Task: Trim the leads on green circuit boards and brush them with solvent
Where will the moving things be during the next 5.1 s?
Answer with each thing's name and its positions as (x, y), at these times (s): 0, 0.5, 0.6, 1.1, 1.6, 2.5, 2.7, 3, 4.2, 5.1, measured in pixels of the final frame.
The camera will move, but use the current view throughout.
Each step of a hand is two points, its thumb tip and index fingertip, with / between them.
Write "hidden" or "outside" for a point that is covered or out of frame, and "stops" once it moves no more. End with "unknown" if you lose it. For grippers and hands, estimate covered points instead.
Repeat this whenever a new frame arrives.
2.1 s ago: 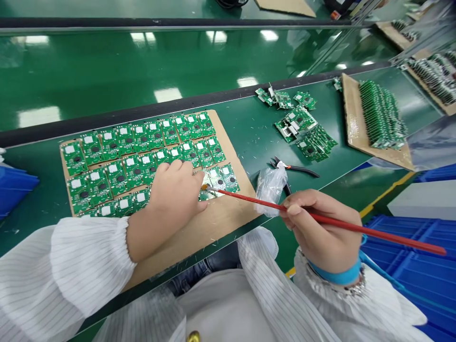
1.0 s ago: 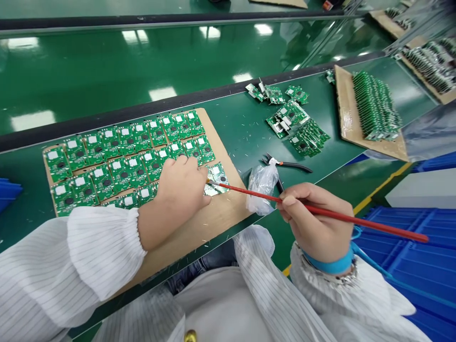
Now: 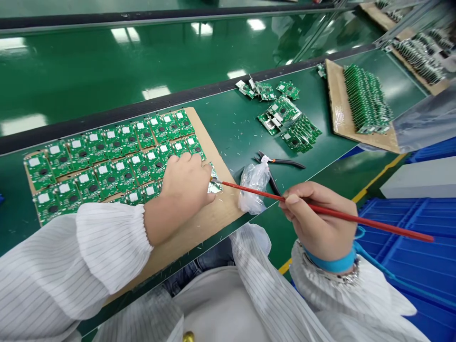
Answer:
long red-handled brush: (310, 206) (330, 214) (340, 214) (268, 244) (180, 326) outside outside outside outside (246, 286)
left hand: (212, 191)/(204, 174) (211, 188)/(205, 176) (213, 187)/(206, 174) outside/(31, 328) (86, 310)/(80, 310) (98, 299)/(91, 271) stops
right hand: (286, 194)/(286, 205) (302, 199)/(300, 207) (314, 198)/(315, 209) (275, 254)/(280, 233) (171, 330)/(185, 305) outside outside outside outside (239, 275)/(235, 273)

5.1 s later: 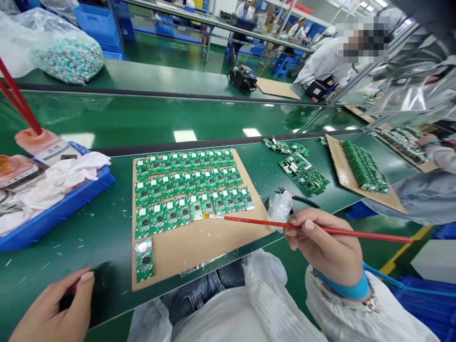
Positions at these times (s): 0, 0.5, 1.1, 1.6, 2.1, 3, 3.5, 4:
long red-handled brush: (303, 228) (307, 211) (287, 191) (280, 183) (263, 182) (263, 184) (294, 187) (127, 194)
right hand: (299, 221)/(295, 225) (305, 202)/(299, 208) (273, 183)/(271, 193) (265, 182)/(262, 184) (248, 179)/(247, 185) (247, 179)/(246, 187) (281, 180)/(277, 189) (87, 194)/(96, 221)

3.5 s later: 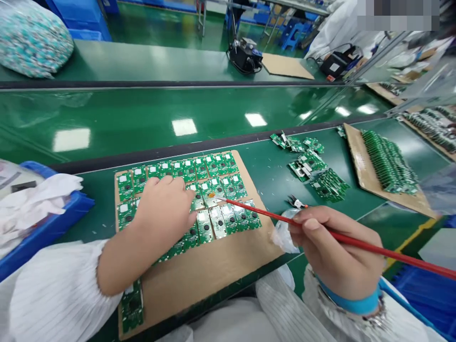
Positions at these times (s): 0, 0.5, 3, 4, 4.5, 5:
small stack of green circuit boards: (307, 165) (307, 165) (307, 163) (309, 157) (306, 158) (363, 267)
left hand: (192, 210)/(187, 203) outside unknown

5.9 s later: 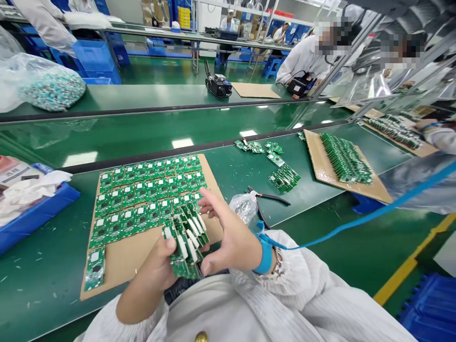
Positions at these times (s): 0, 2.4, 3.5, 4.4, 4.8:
small stack of green circuit boards: (185, 240) (198, 248) (191, 239) (186, 240) (187, 239)
left hand: (178, 236)/(198, 223) (188, 215)/(214, 254) (190, 249)/(188, 235) (178, 247)/(181, 226) (178, 244)/(181, 232)
right hand: (196, 281)/(197, 188) (219, 289)/(181, 200) (199, 262)/(199, 202) (245, 256)/(228, 235) (280, 225)/(267, 211)

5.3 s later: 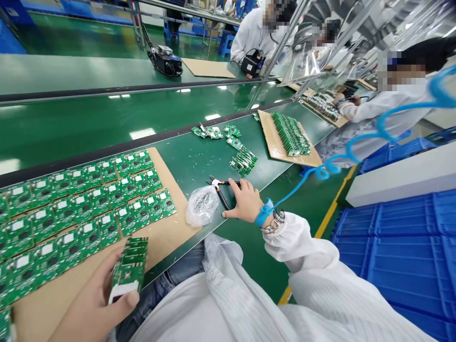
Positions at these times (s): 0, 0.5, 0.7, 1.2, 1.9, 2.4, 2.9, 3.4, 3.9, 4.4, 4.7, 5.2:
small stack of green circuit boards: (130, 269) (148, 274) (151, 283) (158, 256) (182, 236) (184, 231) (187, 228) (189, 233) stops
black and orange cutting pliers: (222, 188) (233, 180) (249, 187) (233, 238) (220, 225) (221, 223) (223, 223) (230, 221) (228, 220) stops
left hand: (141, 277)/(132, 248) (147, 313)/(164, 254) (161, 325)/(169, 262) (169, 275)/(166, 242) (191, 247)/(181, 228) (197, 237)/(183, 226) (200, 233)/(187, 224) (199, 244)/(190, 223) (199, 243)/(189, 222) (201, 240)/(189, 219) stops
right hand: (224, 213)/(231, 179) (240, 199)/(239, 185) (267, 203)/(240, 202) (230, 255)/(221, 217) (227, 231)/(225, 204) (230, 228)/(225, 208) (233, 231)/(227, 211) (236, 225)/(236, 202) (238, 217)/(235, 202) (238, 216)/(234, 201) (236, 215)/(233, 203) (232, 224)/(232, 207)

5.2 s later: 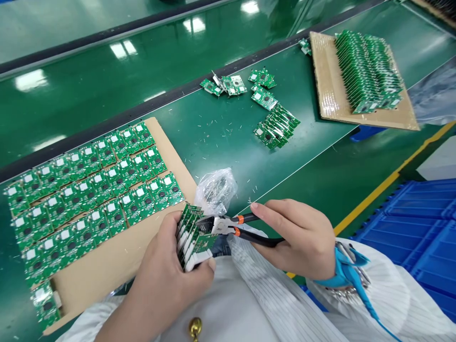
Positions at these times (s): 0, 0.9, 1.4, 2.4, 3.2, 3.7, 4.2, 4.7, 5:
small stack of green circuit boards: (194, 237) (195, 245) (195, 243) (200, 241) (203, 240) (201, 248) (200, 267) (197, 263) (191, 257)
black and orange cutting pliers: (241, 226) (249, 227) (246, 222) (237, 221) (238, 224) (251, 219) (251, 233) (243, 235) (236, 231)
left hand: (208, 249)/(196, 217) (207, 262)/(196, 222) (208, 258)/(199, 220) (209, 254)/(197, 214) (211, 257)/(206, 225) (207, 270)/(199, 222) (201, 288)/(199, 228) (203, 278)/(199, 225) (202, 276)/(192, 221)
right hand: (250, 226)/(250, 208) (261, 220)/(262, 203) (262, 214)/(261, 200) (251, 216)/(248, 203) (254, 227)/(249, 209) (259, 223)/(260, 197) (267, 218)/(263, 208) (257, 219)/(255, 211) (256, 220)/(252, 206)

